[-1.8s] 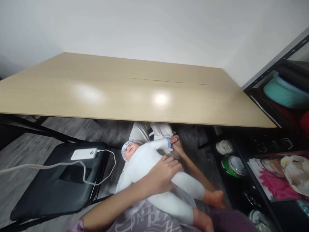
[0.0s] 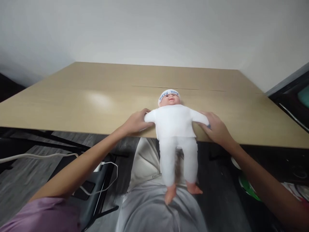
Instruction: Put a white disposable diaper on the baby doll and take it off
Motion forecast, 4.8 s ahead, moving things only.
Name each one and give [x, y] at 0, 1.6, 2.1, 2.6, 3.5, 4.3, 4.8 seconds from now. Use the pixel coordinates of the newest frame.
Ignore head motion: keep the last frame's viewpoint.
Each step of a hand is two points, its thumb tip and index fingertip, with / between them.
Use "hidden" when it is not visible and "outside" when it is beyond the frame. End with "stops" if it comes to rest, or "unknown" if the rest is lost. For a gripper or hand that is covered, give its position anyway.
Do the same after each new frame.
baby doll in white outfit: [175, 130] [169, 81] stops
white disposable diaper: [179, 168] [179, 168] [179, 168] [178, 164] [176, 154] [169, 128] [167, 128]
left hand: [153, 123]/[151, 114] [147, 86]/[142, 80] [175, 169]/[174, 169] [176, 155]/[171, 159] [167, 149]/[166, 149] [155, 105]/[164, 97] [175, 108]/[179, 106]
right hand: [199, 122]/[198, 114] [183, 92]/[193, 81] [191, 160]/[186, 156] unknown

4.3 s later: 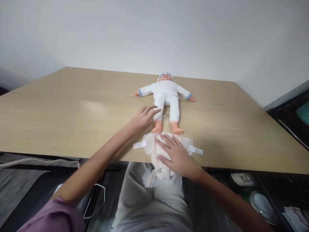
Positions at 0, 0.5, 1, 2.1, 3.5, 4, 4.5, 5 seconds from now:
baby doll in white outfit: [166, 93] [166, 94] [165, 83] [164, 92] [162, 98] stops
white disposable diaper: [165, 158] [163, 158] [163, 143] [160, 121] [162, 114] [163, 97] [162, 109] [162, 115]
left hand: [150, 122]/[160, 114] [172, 124]/[177, 122] [176, 91]/[175, 82] [164, 116]/[167, 109] [154, 121]/[157, 117] [160, 83]/[158, 89] unknown
right hand: [158, 157]/[154, 141] [157, 157]/[154, 140] [155, 127]/[151, 117] [172, 118]/[169, 104] [172, 120]/[169, 117] [170, 85]/[169, 91] [176, 104]/[177, 105] [180, 114]/[186, 115]

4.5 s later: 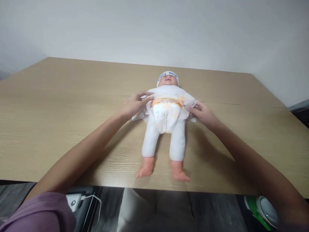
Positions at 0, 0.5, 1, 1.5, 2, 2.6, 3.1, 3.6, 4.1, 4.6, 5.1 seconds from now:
white disposable diaper: [167, 115] [168, 121] [167, 121] [165, 116] [161, 120] [163, 120] [157, 121] [165, 118] [166, 119] [167, 121] [167, 123]
right hand: [185, 108]/[185, 107] [189, 118]/[196, 119] [186, 105]/[190, 112] [180, 122]/[176, 107] [156, 107]/[156, 104] [158, 101]/[155, 93] [167, 117]/[158, 115] [171, 134]/[173, 134] [169, 140]/[168, 133] [168, 140]/[168, 133] [174, 130]/[180, 126]

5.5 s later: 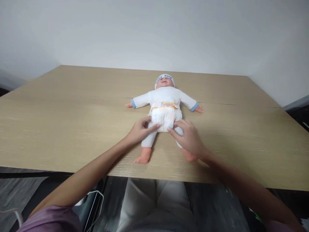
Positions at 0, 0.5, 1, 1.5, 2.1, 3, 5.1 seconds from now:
baby doll in white outfit: [165, 102] [165, 102] [165, 102] [169, 102] outside outside outside
white disposable diaper: [164, 118] [164, 118] [167, 115] [167, 115] [167, 115] outside [175, 191]
left hand: [160, 126]/[159, 124] [157, 122]/[157, 123] [148, 104]/[144, 95] [150, 103]/[144, 98] outside outside outside
right hand: [170, 128]/[173, 130] [173, 127]/[174, 126] [186, 105]/[189, 97] [188, 102]/[190, 99] outside/[192, 220] outside [176, 183]/[179, 185]

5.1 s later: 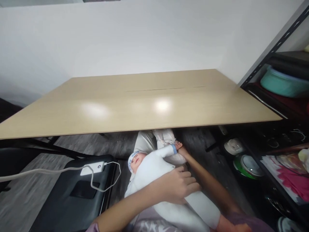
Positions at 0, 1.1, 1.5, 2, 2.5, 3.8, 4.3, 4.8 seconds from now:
baby doll in white outfit: [157, 177] [156, 180] [168, 165] [164, 123] [161, 107] [157, 83] stops
white disposable diaper: [165, 137] [165, 137] [165, 137] [165, 137] [165, 137] [165, 137] [166, 146] [170, 151]
left hand: [190, 198]/[198, 190] [142, 193]/[132, 183] [143, 170]/[138, 154] [146, 120]/[141, 110] [142, 106]/[138, 104] [142, 89]/[141, 85] [159, 146]/[159, 152] [168, 144]/[166, 146]
right hand: [169, 144]/[172, 146] [161, 157]/[159, 150] [182, 138]/[181, 134] [183, 116]/[185, 114] [178, 103]/[179, 102] [169, 94]/[170, 83] [177, 146]/[176, 145] [171, 143]/[169, 145]

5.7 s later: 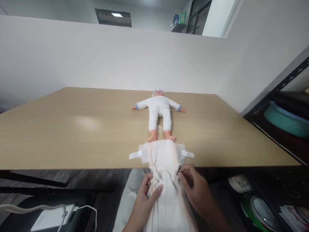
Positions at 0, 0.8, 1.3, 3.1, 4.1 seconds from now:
white disposable diaper: [165, 179] [161, 163] [160, 166] [157, 126] [157, 126]
left hand: [162, 185]/[158, 179] [145, 137]/[151, 127] [160, 133]/[170, 132] [155, 122]/[157, 116] [142, 126]/[150, 126]
right hand: [178, 174]/[180, 175] [157, 158]/[153, 144] [156, 159]/[152, 144] [167, 121]/[164, 116] [169, 128]/[165, 122]

